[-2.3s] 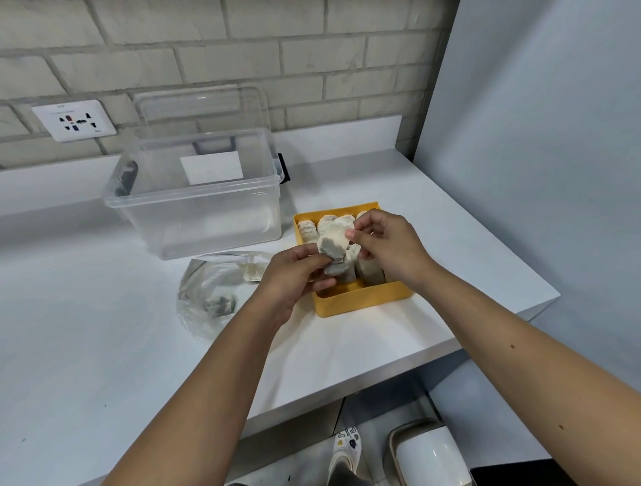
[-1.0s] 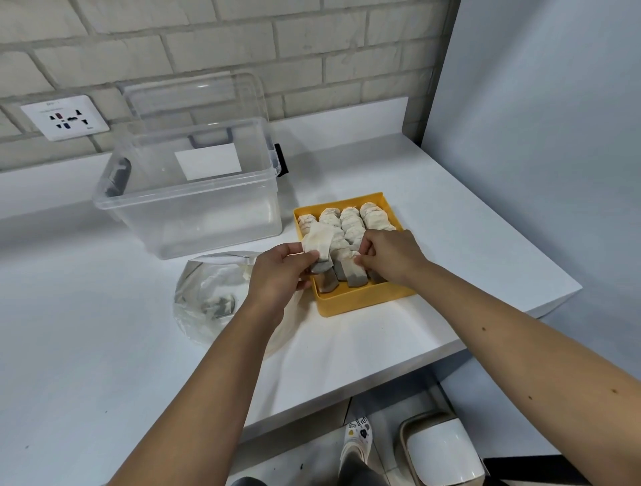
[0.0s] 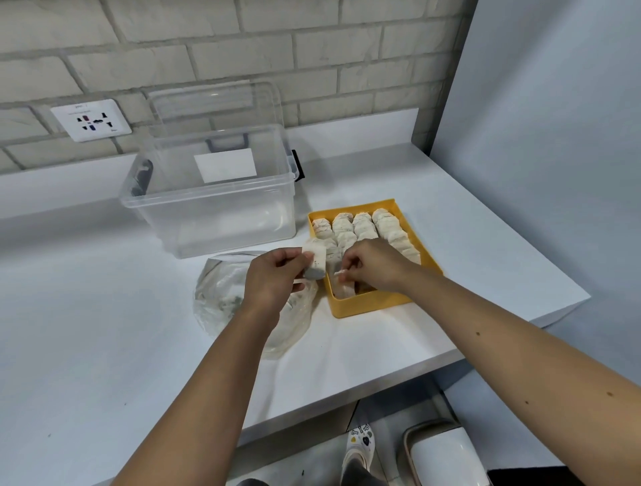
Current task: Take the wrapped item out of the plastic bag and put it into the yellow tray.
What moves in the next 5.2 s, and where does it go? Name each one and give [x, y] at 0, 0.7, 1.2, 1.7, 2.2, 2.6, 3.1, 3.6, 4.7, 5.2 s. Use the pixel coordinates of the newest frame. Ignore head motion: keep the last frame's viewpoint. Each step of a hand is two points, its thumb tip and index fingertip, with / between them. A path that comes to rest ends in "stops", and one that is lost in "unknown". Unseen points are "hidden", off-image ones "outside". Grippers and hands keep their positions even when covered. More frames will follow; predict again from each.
white tea bag: [314, 260] [343, 251] [370, 277] [367, 278] [360, 275] stops
stack of white tea bags: hidden hidden hidden hidden hidden hidden hidden [236, 308] [238, 308] [225, 292]
left hand: [308, 253]/[307, 252] [339, 245]/[335, 243] [342, 259]/[336, 249] [332, 252]/[323, 250] [342, 269]/[336, 262] [330, 263]/[324, 261] [316, 250]/[317, 245] [221, 290]/[226, 283] [223, 308]/[228, 294] [233, 294]/[229, 307]
right hand: [336, 279]/[342, 278] [344, 245]/[343, 236] [371, 275]/[372, 268] [364, 272]/[367, 266] [360, 270]/[366, 263] [355, 271]/[363, 259] [356, 259]/[359, 244] [274, 294]/[267, 287] [248, 301]/[248, 303] [259, 297]/[253, 300]

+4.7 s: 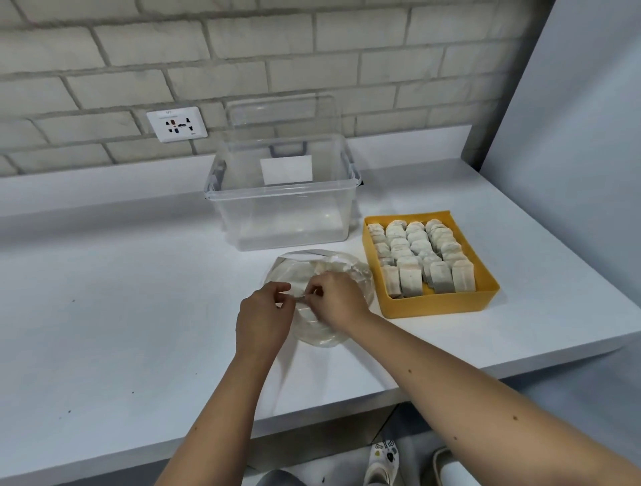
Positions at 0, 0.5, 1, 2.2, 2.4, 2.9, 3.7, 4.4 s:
stack of white tea bags: [298, 299] [292, 281] [285, 288] [301, 279] [304, 284] [282, 287] [297, 281] [269, 273]
left hand: [287, 297]/[290, 286] [297, 284]/[293, 296] [289, 300]/[287, 294] [289, 280]/[293, 283] [286, 273]/[301, 283] [280, 288]/[282, 290] [297, 283]/[299, 284] [266, 275]/[270, 276]
right hand: [306, 294]/[306, 296] [319, 290]/[313, 293] [337, 264]/[330, 260] [320, 264]/[316, 266] [308, 262]/[305, 264] [303, 325]/[321, 304] [306, 275]/[302, 254] [308, 289]/[313, 288]

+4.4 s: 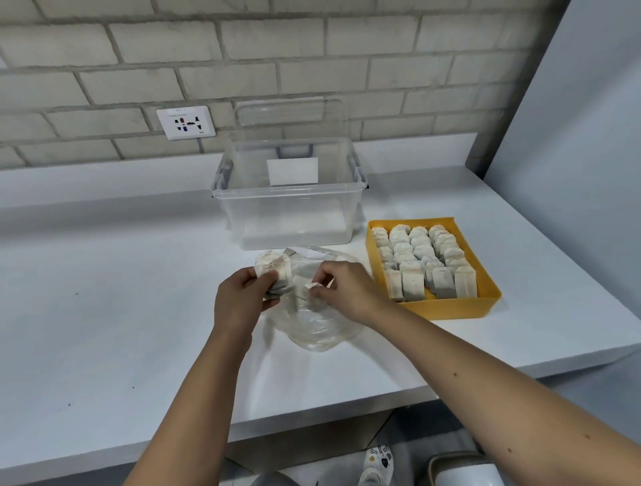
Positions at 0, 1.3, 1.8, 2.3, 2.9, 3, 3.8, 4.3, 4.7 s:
stack of white tea bags: [274, 273] [386, 265] [393, 264] [390, 266] [367, 268] [364, 267] [386, 275] [384, 270] [357, 264]
white tea bag: [314, 292] [438, 284] hidden hidden hidden hidden hidden hidden hidden
white tea bag: hidden hidden hidden hidden [421, 276] [418, 287] hidden hidden [421, 290]
white tea bag: hidden hidden hidden hidden hidden hidden hidden [391, 281] [410, 271]
left hand: [271, 275]/[274, 275] [383, 262]/[386, 261] [393, 260]/[392, 261] [387, 261]/[392, 265] [372, 272]/[372, 270] [367, 269]/[368, 269] [373, 262]/[388, 270] [377, 267]/[386, 268] [355, 264]/[360, 265]
right hand: [312, 290]/[317, 289] [439, 276]/[440, 265] [402, 262]/[408, 256] [392, 265]/[402, 257] [421, 266]/[431, 264] [416, 288]/[425, 283] [384, 271]/[390, 259] [389, 271]/[395, 265] [412, 271]/[418, 267]

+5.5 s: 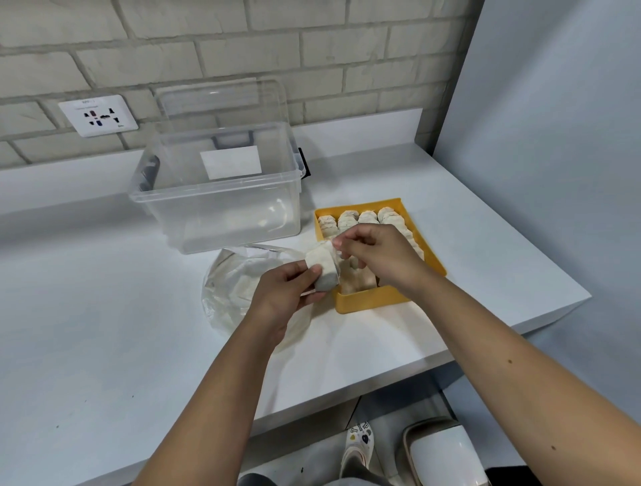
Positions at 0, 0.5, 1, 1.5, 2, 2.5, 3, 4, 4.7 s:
stack of white tea bags: [322, 266] [310, 266] [317, 269] [357, 250] hidden hidden hidden hidden hidden
white tea bag: hidden [378, 260] [370, 276] [370, 276] [370, 276] [370, 276] [370, 276] [370, 276] hidden
left hand: [319, 268]/[325, 267] [306, 260]/[310, 266] [316, 263]/[317, 269] [355, 245]/[352, 249] [385, 247]/[388, 243] [387, 244]/[376, 251] [373, 241]/[370, 242] [235, 294]/[242, 282] [263, 281]/[262, 289]
right hand: [335, 242]/[336, 245] [380, 248]/[382, 246] [371, 264]/[375, 262] [374, 250]/[371, 227] [414, 266]/[416, 265] [404, 258]/[408, 260] [399, 254]/[404, 252] [265, 300]/[259, 286] [295, 277]/[281, 278]

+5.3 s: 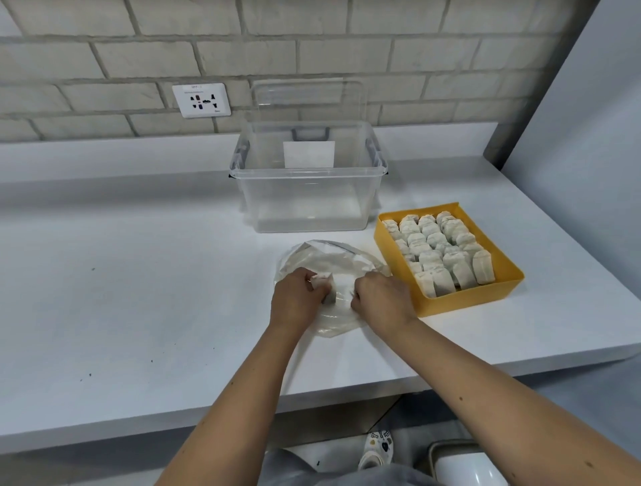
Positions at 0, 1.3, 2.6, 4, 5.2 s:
small bunch of white tea bags: [324, 288] [318, 277] [330, 249] [417, 252] [418, 257]
left hand: [325, 284]/[317, 284] [317, 281]/[309, 287] [331, 254]/[329, 254] [423, 252]/[414, 260] [417, 248]/[422, 254]
right hand: [361, 290]/[361, 292] [372, 277]/[362, 278] [337, 247]/[340, 244] [480, 267]/[484, 254] [472, 265]/[478, 266]

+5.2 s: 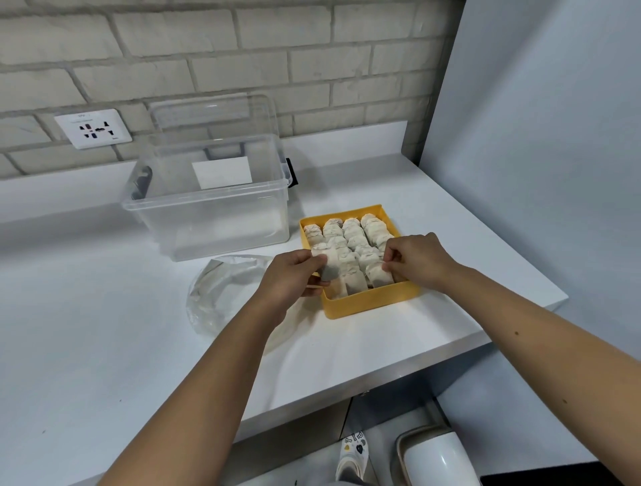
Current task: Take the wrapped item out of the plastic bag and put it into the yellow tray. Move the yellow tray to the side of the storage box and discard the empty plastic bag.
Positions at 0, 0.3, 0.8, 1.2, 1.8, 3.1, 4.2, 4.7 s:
small bunch of white tea bags: [327, 265] [327, 267] [341, 262] [328, 270] [327, 268] hidden hidden hidden
left hand: [323, 256]/[330, 261] [324, 262]/[329, 265] [337, 260]/[339, 267] [319, 260]/[323, 263] [315, 260]/[320, 263] [206, 324]/[190, 276] [314, 278]/[323, 279] [326, 271]/[339, 260]
right hand: [384, 263]/[388, 263] [380, 264]/[384, 263] [342, 257]/[348, 254] [361, 277]/[366, 273] [362, 281]/[364, 274] [265, 293]/[276, 295] [408, 246]/[407, 235] [426, 242]/[414, 236]

